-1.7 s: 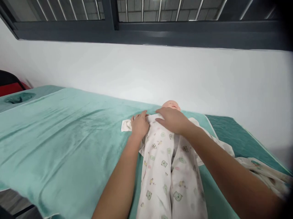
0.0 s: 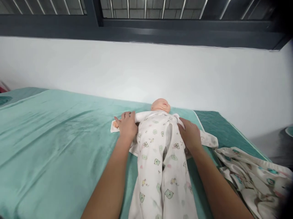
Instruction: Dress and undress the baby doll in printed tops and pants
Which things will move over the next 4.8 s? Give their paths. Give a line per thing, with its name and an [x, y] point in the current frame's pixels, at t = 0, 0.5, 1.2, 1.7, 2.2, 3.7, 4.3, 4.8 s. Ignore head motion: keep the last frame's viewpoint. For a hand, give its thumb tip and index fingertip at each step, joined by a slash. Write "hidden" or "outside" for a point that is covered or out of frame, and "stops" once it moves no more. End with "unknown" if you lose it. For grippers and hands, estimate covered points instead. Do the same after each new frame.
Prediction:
baby doll: [159, 123] [164, 128] [155, 122] [154, 120] [156, 125] [158, 125] stops
white pants with green animal print: [162, 167] [162, 167] [162, 167] [162, 167] [162, 167] [162, 175] [162, 178] [162, 179]
white top with green animal print: [182, 134] [197, 135] [197, 138] [198, 138] [193, 138] stops
left hand: [132, 122]/[136, 113] [174, 119]/[179, 120] [176, 124]/[178, 122] [180, 120]/[181, 118] [189, 125]/[189, 122] [159, 131]/[156, 120] [155, 130]/[156, 130] [155, 131]/[153, 134]
right hand: [180, 123]/[179, 117] [190, 124]/[187, 122] [196, 125]/[192, 126] [197, 125]/[193, 125] [210, 126]/[214, 118] [165, 134]/[166, 120] [166, 135]/[172, 135] [169, 136]/[172, 136]

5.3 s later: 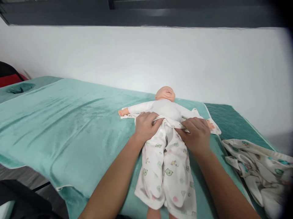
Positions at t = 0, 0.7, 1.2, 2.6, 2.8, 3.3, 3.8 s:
white pants with green animal print: [165, 161] [165, 163] [165, 162] [168, 161] [168, 160] [168, 162] [168, 169]
left hand: [162, 118]/[158, 121] [161, 118]/[157, 120] [161, 117]/[158, 120] [160, 114]/[157, 118] [160, 114]/[158, 118] [165, 121]/[163, 125] [161, 138]/[161, 137]
right hand: [177, 125]/[182, 130] [177, 132]/[182, 130] [179, 131]/[183, 128] [183, 124]/[182, 115] [183, 124]/[181, 117] [175, 133]/[179, 118] [175, 135]/[177, 126]

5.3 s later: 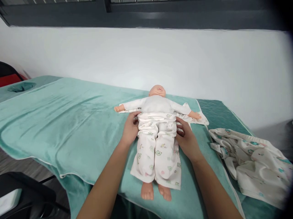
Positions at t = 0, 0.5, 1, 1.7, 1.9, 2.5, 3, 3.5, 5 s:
white pants with green animal print: [157, 148] [157, 148] [157, 149] [157, 149] [157, 149] [157, 150] [156, 149] [156, 145] [158, 154]
left hand: [141, 123]/[142, 114] [143, 121]/[141, 117] [142, 120]/[141, 118] [142, 121]/[141, 120] [142, 121]/[141, 120] [141, 121]/[140, 120] [141, 120]/[141, 119] [141, 119]/[142, 118] [140, 145]/[142, 144]
right hand: [173, 131]/[176, 118] [175, 130]/[175, 124] [175, 130]/[177, 125] [174, 131]/[173, 127] [175, 130]/[174, 130] [178, 130]/[178, 134] [171, 136]/[174, 128] [172, 130]/[172, 128] [175, 137]/[175, 134]

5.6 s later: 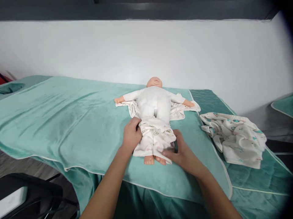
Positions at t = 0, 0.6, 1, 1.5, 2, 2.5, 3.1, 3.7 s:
baby doll: [155, 100] [157, 95] [157, 96] [158, 95] [158, 95] [158, 94] stops
white pants with green animal print: [154, 139] [156, 127] [157, 132] [155, 132] [159, 131] [158, 129] [157, 148] [142, 165]
left hand: [139, 127]/[142, 127] [142, 122]/[144, 122] [142, 135]/[144, 136] [143, 135]/[145, 121] [158, 153]/[152, 122] [157, 142]/[152, 121] [147, 150]/[151, 138] unknown
right hand: [164, 146]/[168, 134] [163, 126]/[167, 120] [166, 129]/[168, 131] [160, 152]/[164, 135] [161, 144]/[170, 128] [161, 139]/[167, 126] [170, 154]/[172, 148] unknown

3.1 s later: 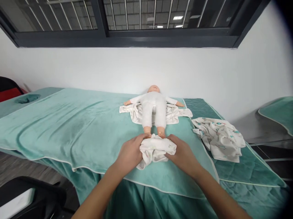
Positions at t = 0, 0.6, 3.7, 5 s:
baby doll: [154, 102] [154, 102] [105, 105] [104, 107]
white pants with green animal print: [156, 150] [142, 157] [131, 146] [145, 143]
white top with green animal print: [171, 114] [171, 114] [171, 114] [174, 153]
left hand: [146, 147]/[149, 138] [105, 183]/[131, 149] [97, 107]/[97, 109] [142, 120]/[140, 117]
right hand: [165, 150]/[166, 145] [190, 172]/[166, 144] unknown

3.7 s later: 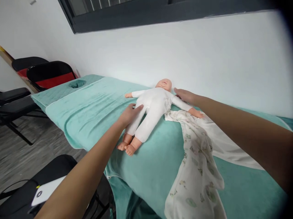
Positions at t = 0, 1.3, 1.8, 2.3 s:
baby doll: [153, 103] [158, 109] stops
white pants with green animal print: [195, 186] outside hidden outside

